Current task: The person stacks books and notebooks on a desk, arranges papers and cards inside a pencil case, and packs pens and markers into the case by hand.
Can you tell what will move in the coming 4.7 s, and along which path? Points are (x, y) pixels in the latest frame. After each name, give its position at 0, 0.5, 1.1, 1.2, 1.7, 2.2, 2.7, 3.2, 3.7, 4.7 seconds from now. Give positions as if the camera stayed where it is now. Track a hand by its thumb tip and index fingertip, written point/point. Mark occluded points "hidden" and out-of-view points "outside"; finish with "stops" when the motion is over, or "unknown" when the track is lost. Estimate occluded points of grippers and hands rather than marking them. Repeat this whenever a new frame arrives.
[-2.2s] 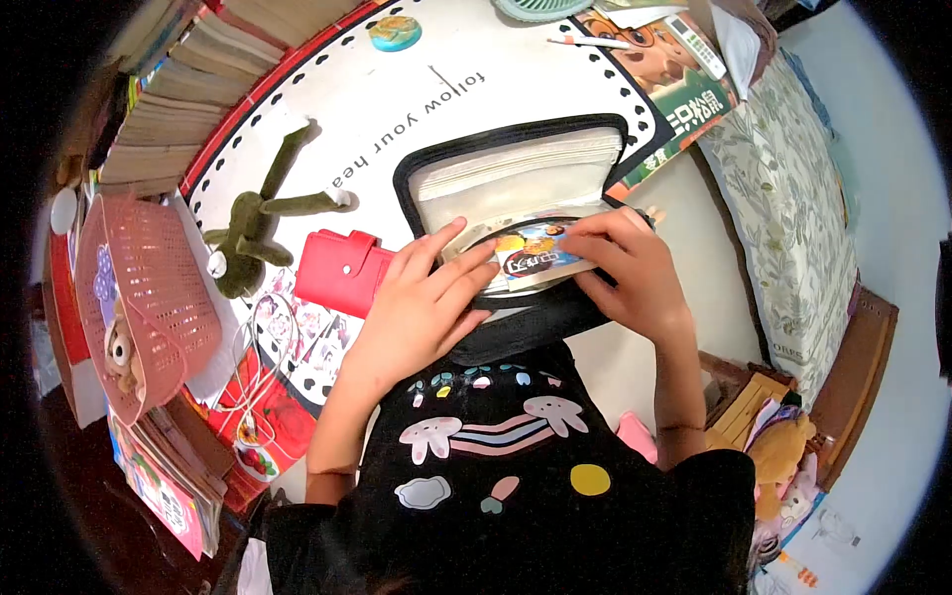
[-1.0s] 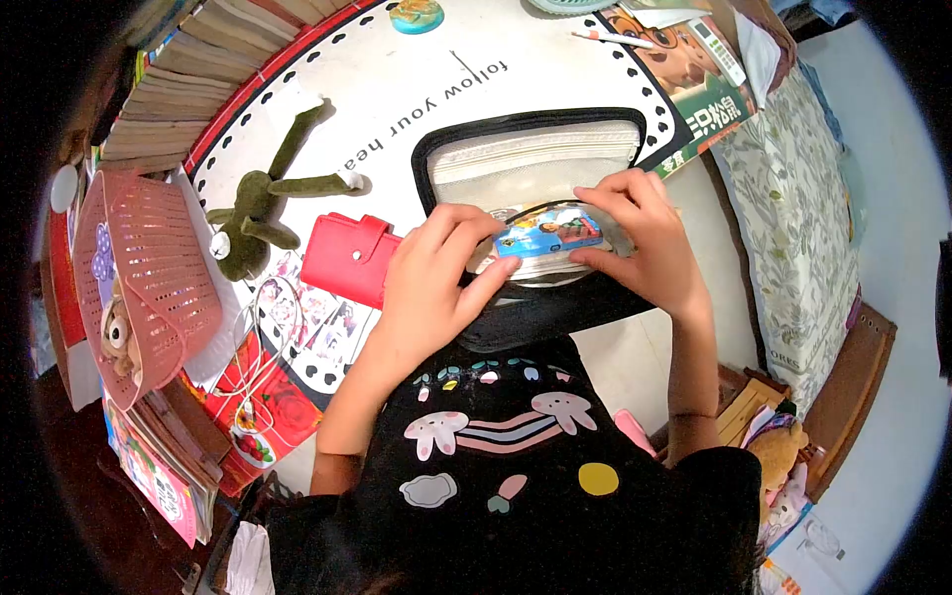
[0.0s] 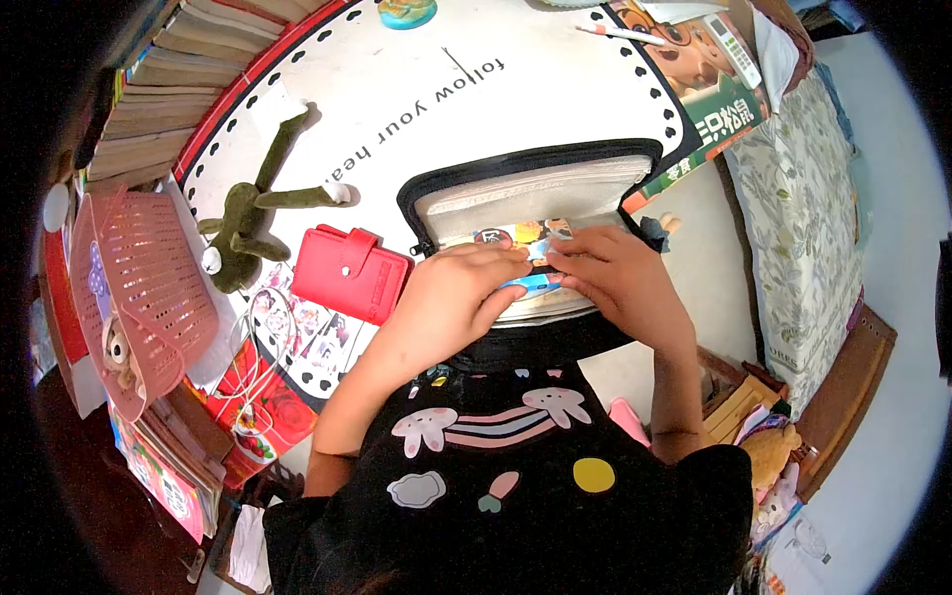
black zippered pencil case: (533, 245) (536, 251) (558, 208) (548, 204) (550, 184) (557, 198) (556, 219) (528, 268) (527, 254) (527, 254)
blue cartoon card pack: (535, 280) (548, 291) (498, 297) stops
small brown teddy bear keychain: (117, 351) (117, 351) (117, 351) (117, 351) (117, 351) (135, 344) (97, 325) (283, 49) outside outside
purple cartoon hand fan: (100, 283) (100, 283) (100, 283) (100, 283) (100, 283) (100, 283) (100, 283) (100, 283) (124, 264) (217, 153)
left hand: (517, 292)/(521, 265) (484, 337)/(504, 295) (437, 386)/(400, 327) (412, 389)/(367, 341) (255, 397)/(224, 396) (103, 355)/(80, 353) unknown
right hand: (569, 283)/(558, 257) (597, 350)/(588, 282) (592, 284)/(566, 248) (599, 251)/(568, 211) (579, 277)/(555, 218) (565, 333)/(542, 256) (547, 351)/(505, 251) (336, 333)/(276, 287) (205, 332)/(175, 328) (271, 38)/(287, 32)

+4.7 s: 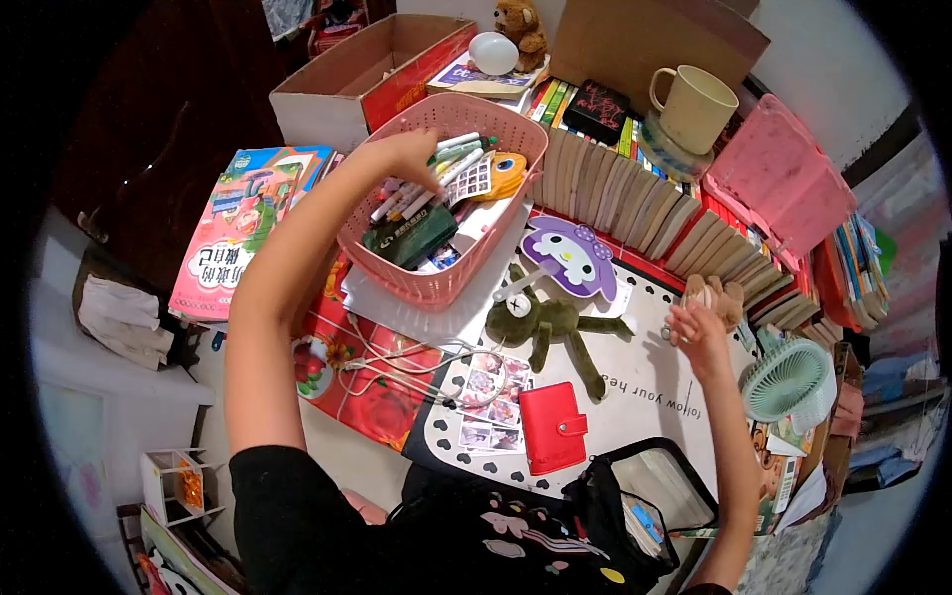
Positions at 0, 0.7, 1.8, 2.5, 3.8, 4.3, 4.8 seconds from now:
bunch of pens and markers: (431, 176) (441, 165) (606, 273) (672, 365) (653, 353) (661, 369) (666, 397)
yellow pen: hidden hidden (629, 250) (688, 366) (676, 369) (725, 396) (736, 414)
left hand: (438, 188)/(435, 139) (431, 191)/(418, 171) (626, 305)/(642, 237) (665, 393)/(678, 353) (668, 374)/(668, 352) (666, 395)/(677, 364) (640, 422)/(672, 413)
right hand: (693, 305)/(687, 299) (671, 329)/(662, 323) (677, 340)/(688, 254) (671, 386)/(696, 349) (659, 380)/(671, 389) (699, 390)/(703, 371) (713, 398)/(711, 401)

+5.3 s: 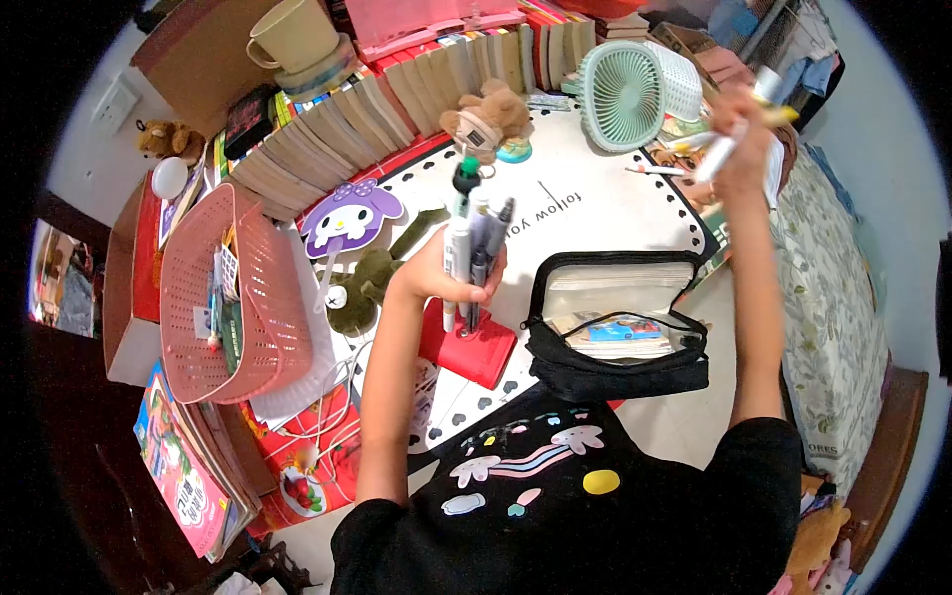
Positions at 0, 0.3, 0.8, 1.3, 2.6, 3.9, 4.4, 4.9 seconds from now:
bunch of pens and markers: (470, 250) (496, 240) (574, 334) (607, 365) (711, 379) (673, 339) (670, 331) (661, 324)
yellow pen: (739, 126) (804, 194) (671, 372) (652, 404) hidden (707, 340) (708, 337) (695, 354)
left hand: (475, 304)/(497, 265) (509, 280)/(502, 252) (606, 369)/(598, 315) (640, 435)/(633, 372) (591, 415)/(615, 345) (661, 330)/(656, 307) (645, 322)/(643, 305) (652, 384)/(633, 329)
right hand: (741, 91)/(737, 101) (799, 169)/(792, 164) (609, 397)/(613, 316) (592, 446)/(592, 361) (716, 378)/(710, 340) (635, 350)/(641, 303) (641, 347)/(654, 296) (611, 360)/(631, 314)

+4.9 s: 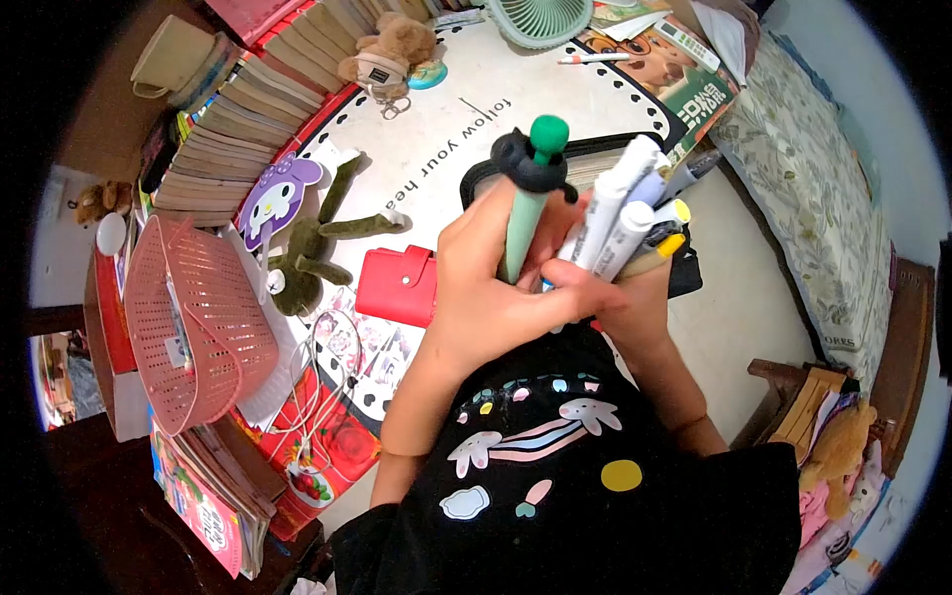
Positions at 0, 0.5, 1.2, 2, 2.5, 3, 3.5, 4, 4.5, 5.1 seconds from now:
bunch of pens and markers: (602, 216) (578, 244) (514, 280) (410, 260) (458, 228) (475, 245) (443, 259) (442, 239) (451, 214) (461, 216)
yellow pen: (662, 250) (637, 292) (603, 303) (599, 167) (589, 83) (563, 108) (606, 97) (633, 79) (541, 144) (529, 141)
left hand: (607, 299)/(557, 229) (585, 300)/(556, 224) (547, 305)/(518, 247) (396, 203)/(407, 219) (453, 125)/(492, 136) (487, 179)/(528, 155) (431, 188)/(451, 200) (452, 173)/(450, 167) (438, 152)/(433, 136) (448, 157)/(446, 133)
right hand: (541, 276)/(563, 212) (529, 319)/(564, 222) (530, 349)/(513, 244) (520, 243)/(516, 183) (526, 250)/(519, 239) (532, 305)/(526, 277) (518, 257)/(526, 286) (543, 83)/(524, 65) (452, 198)/(473, 160) (448, 210)/(461, 166)

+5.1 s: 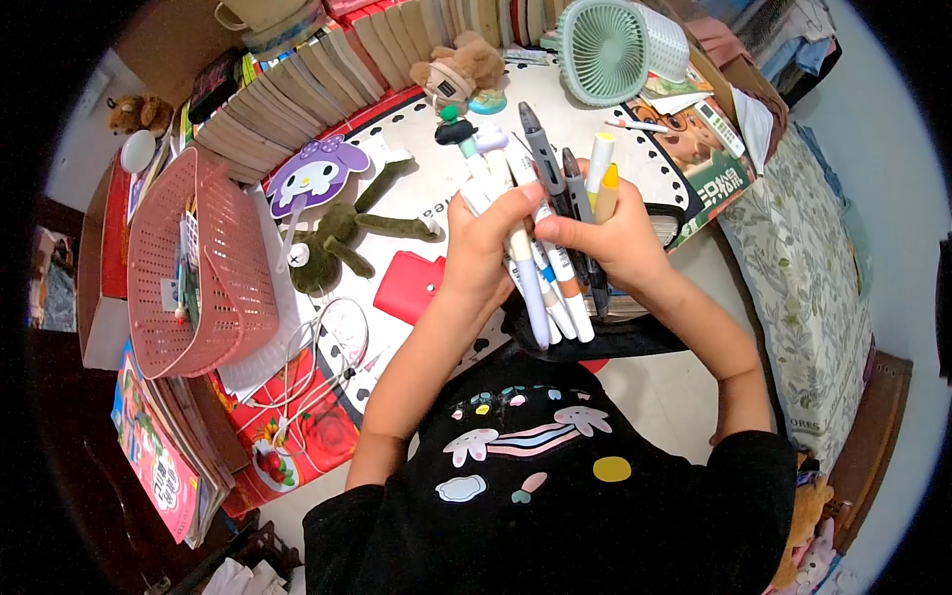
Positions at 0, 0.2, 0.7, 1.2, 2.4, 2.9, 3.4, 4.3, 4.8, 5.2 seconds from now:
bunch of pens and markers: (533, 241) (520, 267) (517, 283) (512, 282) (549, 254) (555, 256) (552, 264) (525, 244) (515, 233) (543, 282)
yellow pen: (607, 196) (609, 199) (631, 235) (624, 214) (629, 180) (615, 189) (628, 246) (567, 246) (588, 223) (581, 257)
left hand: (537, 189)/(532, 167) (509, 195)/(531, 192) (512, 204)/(522, 206) (503, 197)/(509, 177) (573, 276)/(589, 210) (574, 258)/(588, 207) (571, 268)/(587, 203) (500, 208)/(529, 195) (519, 224)/(527, 196) (526, 270)/(541, 247)
right hand: (532, 233)/(541, 199) (544, 209)/(543, 184) (551, 241)/(570, 210) (552, 251)/(557, 198) (588, 295)/(594, 283) (595, 282)/(600, 282) (600, 288)/(588, 285) (534, 242)/(509, 219) (546, 240)/(545, 209) (558, 303)/(577, 257)

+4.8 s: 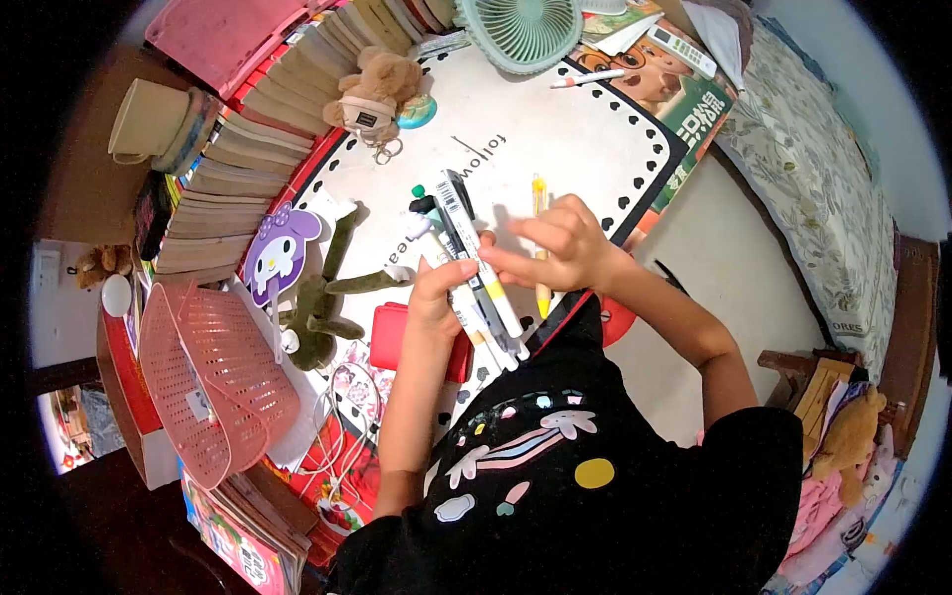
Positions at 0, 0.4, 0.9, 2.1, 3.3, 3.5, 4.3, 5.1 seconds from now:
black zippered pencil case: (669, 277) (669, 277) (669, 277) (669, 277) (716, 266) (724, 247) (531, 236) (456, 243)
bunch of pens and markers: (469, 275) (511, 324) (636, 302) (721, 257) (714, 295) (755, 321) (450, 526) (400, 353)
yellow pen: (541, 245) (538, 296) (624, 298) hidden (727, 309) (767, 337) (491, 523) (409, 336)
left hand: (468, 268)/(472, 226) (493, 310)/(506, 273) (629, 308)/(640, 301) (707, 269)/(712, 270) (720, 299)/(712, 299) (764, 340)/(758, 327) (451, 547)/(435, 512) (407, 338)/(394, 308)
right hand: (501, 276)/(485, 250) (526, 353)/(533, 298) (646, 388)/(650, 344) (743, 275)/(740, 260) (742, 262)/(730, 251) (764, 243)/(744, 231) (535, 250)/(479, 247) (480, 238)/(451, 180)

